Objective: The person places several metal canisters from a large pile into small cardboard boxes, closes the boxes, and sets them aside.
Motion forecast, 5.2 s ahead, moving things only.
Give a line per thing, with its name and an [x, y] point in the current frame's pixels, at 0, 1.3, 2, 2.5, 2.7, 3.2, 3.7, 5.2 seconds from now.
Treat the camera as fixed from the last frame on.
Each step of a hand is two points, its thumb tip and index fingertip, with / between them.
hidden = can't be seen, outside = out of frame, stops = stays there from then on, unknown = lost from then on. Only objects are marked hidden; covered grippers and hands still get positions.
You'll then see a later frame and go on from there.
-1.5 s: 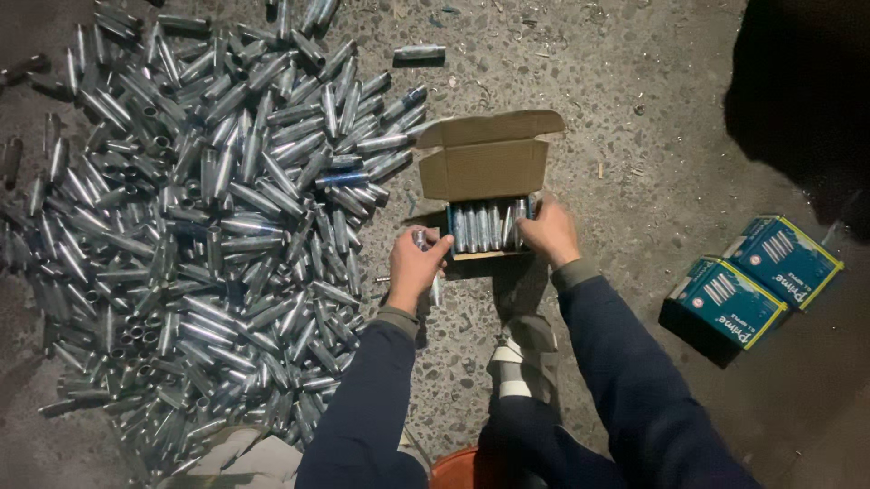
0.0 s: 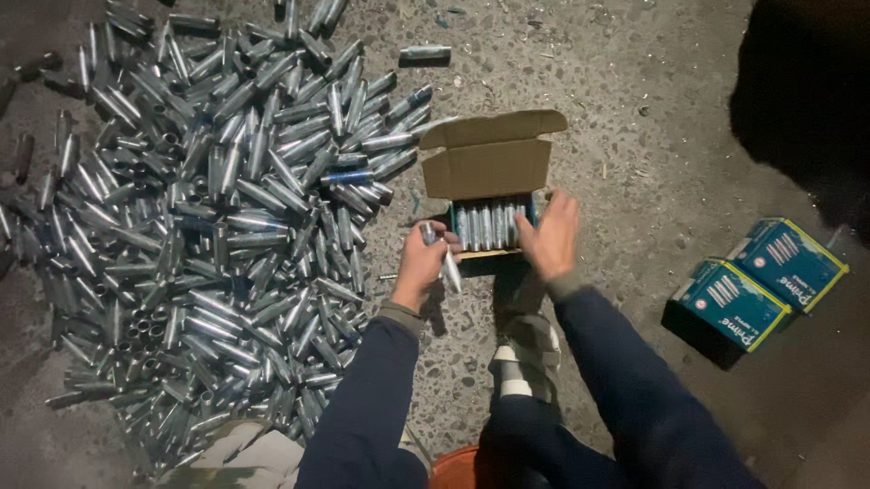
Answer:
silver metal canister: [443, 261] [487, 216] [481, 224] [481, 224] [481, 224] hidden hidden hidden
pair of silver metal canisters: hidden hidden hidden [340, 228] [354, 232] [469, 238] [487, 209] [482, 221]
left hand: [450, 247]/[446, 230] [417, 226]/[415, 222] [361, 231]/[330, 222] [354, 241]/[331, 232] [369, 246]/[349, 245] [472, 268]/[442, 238] [453, 250]/[445, 245] [461, 223]/[465, 230]
right hand: [521, 222]/[543, 201] [478, 231]/[493, 223] [484, 230]/[494, 228] [479, 236]/[487, 233] [480, 230]/[486, 230] [481, 232]/[486, 239] [483, 219]/[492, 210] [455, 253]/[467, 230]

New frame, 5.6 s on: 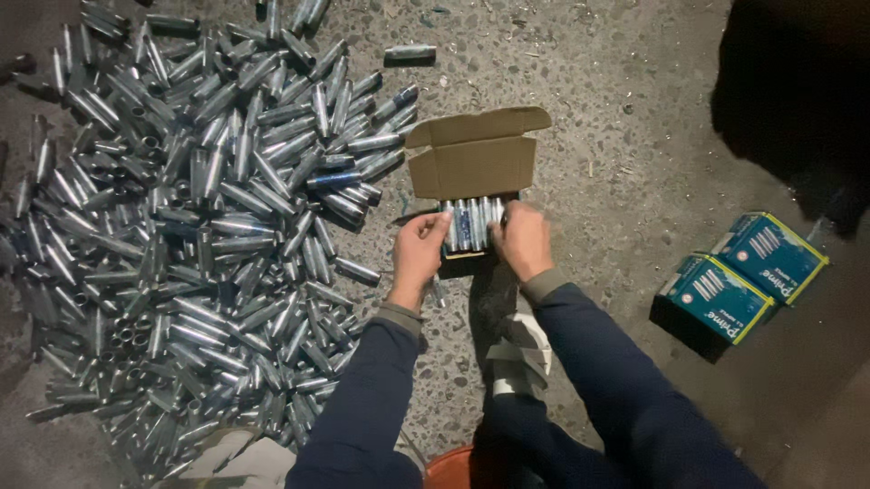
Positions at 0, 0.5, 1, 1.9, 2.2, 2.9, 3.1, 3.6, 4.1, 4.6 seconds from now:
silver metal canister: [436, 287] [441, 284] [436, 232] [424, 126] stops
left hand: [452, 214]/[447, 218] [448, 217]/[449, 220] [437, 197]/[427, 185] [411, 237]/[427, 245] [398, 238]/[407, 248] [499, 247]/[456, 244] [500, 266]/[447, 227] [456, 212]/[443, 211] [469, 243]/[449, 209] [462, 231]/[456, 213]
right hand: [497, 221]/[511, 216] [495, 217]/[506, 219] [490, 234]/[501, 225] [501, 204]/[503, 190] [462, 239]/[416, 215] [499, 207]/[526, 213] [501, 273]/[524, 220] [512, 205]/[528, 200] [521, 236]/[528, 201] [529, 221]/[536, 201]

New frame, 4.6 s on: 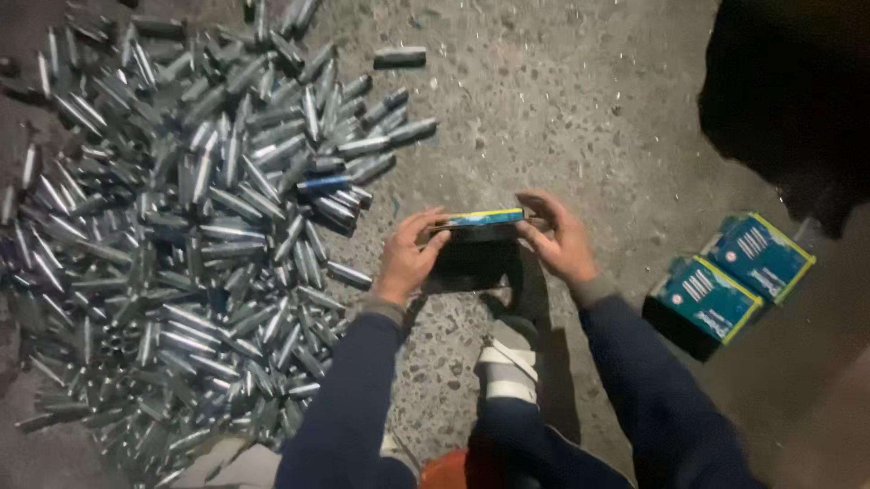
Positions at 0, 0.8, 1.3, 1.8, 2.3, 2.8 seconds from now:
teal cardboard box: [478, 236] [480, 237] [477, 238] [479, 237] [472, 232] [494, 268]
left hand: [452, 235]/[446, 218] [454, 255]/[447, 225] [451, 253]/[441, 225] [443, 224]/[429, 205] [468, 253]/[441, 194] [490, 263]/[474, 236]
right hand: [519, 225]/[526, 205] [516, 247]/[517, 216] [524, 236]/[515, 214] [524, 212]/[519, 201] [481, 241]/[496, 207] [495, 283]/[499, 237]

